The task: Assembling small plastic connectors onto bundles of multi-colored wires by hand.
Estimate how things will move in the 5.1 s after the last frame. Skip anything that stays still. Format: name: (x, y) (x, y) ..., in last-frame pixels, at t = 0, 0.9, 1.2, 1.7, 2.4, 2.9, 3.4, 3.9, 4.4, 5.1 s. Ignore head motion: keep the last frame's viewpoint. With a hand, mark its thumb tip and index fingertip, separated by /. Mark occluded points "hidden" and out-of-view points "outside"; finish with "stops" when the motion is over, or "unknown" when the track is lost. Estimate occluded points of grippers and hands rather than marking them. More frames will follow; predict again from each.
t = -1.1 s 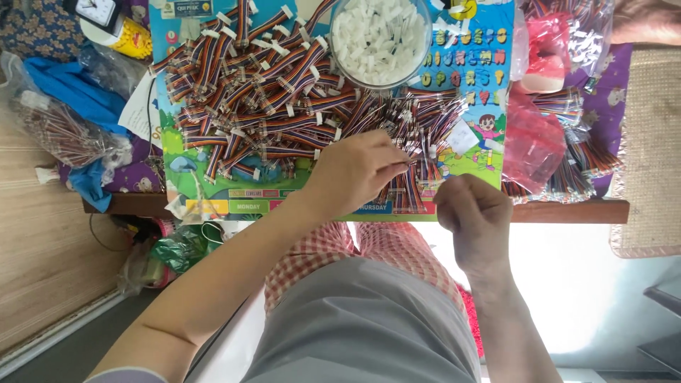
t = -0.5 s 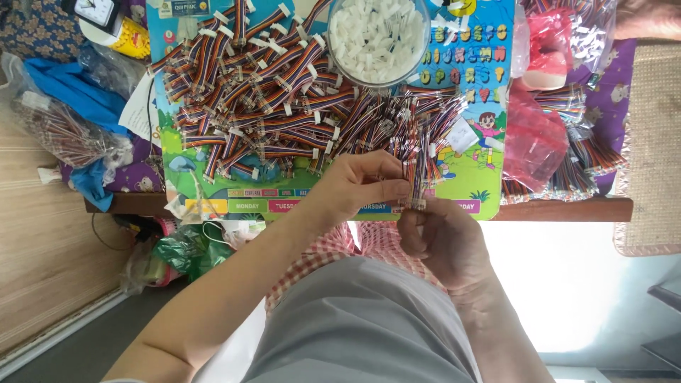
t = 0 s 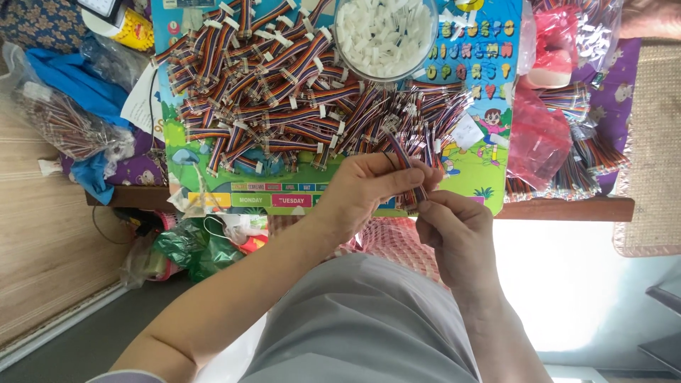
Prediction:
multi-colored ribbon wire bundle: (408, 170) (398, 199) (396, 229) (377, 213) (374, 223) (365, 226) (363, 223) (405, 209) stops
small white plastic connector: hidden hidden hidden (419, 193) (422, 205) (418, 213) (416, 213) (415, 210) (410, 214) (412, 206)
left hand: (426, 178)/(432, 172) (413, 170)/(428, 172) (426, 211)/(432, 217) (410, 198)/(414, 203) (412, 216)/(421, 212) (402, 227)/(406, 227) (400, 223)/(404, 226) (401, 214)/(408, 224) (397, 214)/(403, 226) (399, 201)/(397, 220)
right hand: (421, 207)/(412, 208) (443, 204)/(427, 198) (425, 175)/(419, 179) (429, 209)/(426, 162) (431, 216)/(421, 198) (430, 221)/(419, 205) (426, 219)/(417, 204) (421, 217)/(421, 205) (417, 220)/(414, 208) (414, 212)/(417, 201)

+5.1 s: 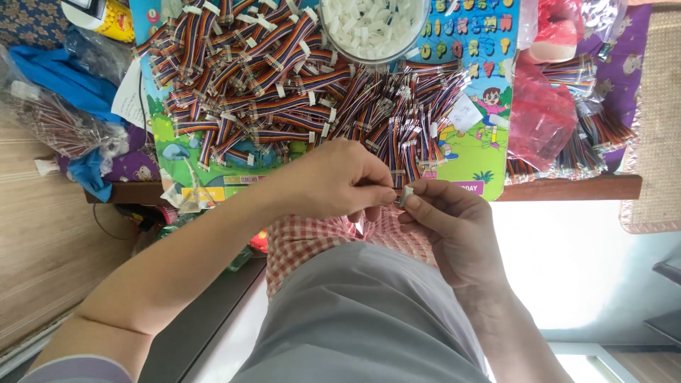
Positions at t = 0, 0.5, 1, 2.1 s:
multi-colored ribbon wire bundle: (396, 198) (393, 196) (397, 194) (391, 172)
small white plastic connector: (406, 195) (404, 193) (407, 191) (399, 176)
left hand: (389, 192)/(388, 211) (386, 191)/(386, 205) (391, 185)/(383, 190) (388, 183)/(380, 184)
right hand: (409, 201)/(412, 189) (404, 200)/(408, 188) (407, 197)/(408, 187) (403, 183)/(401, 176)

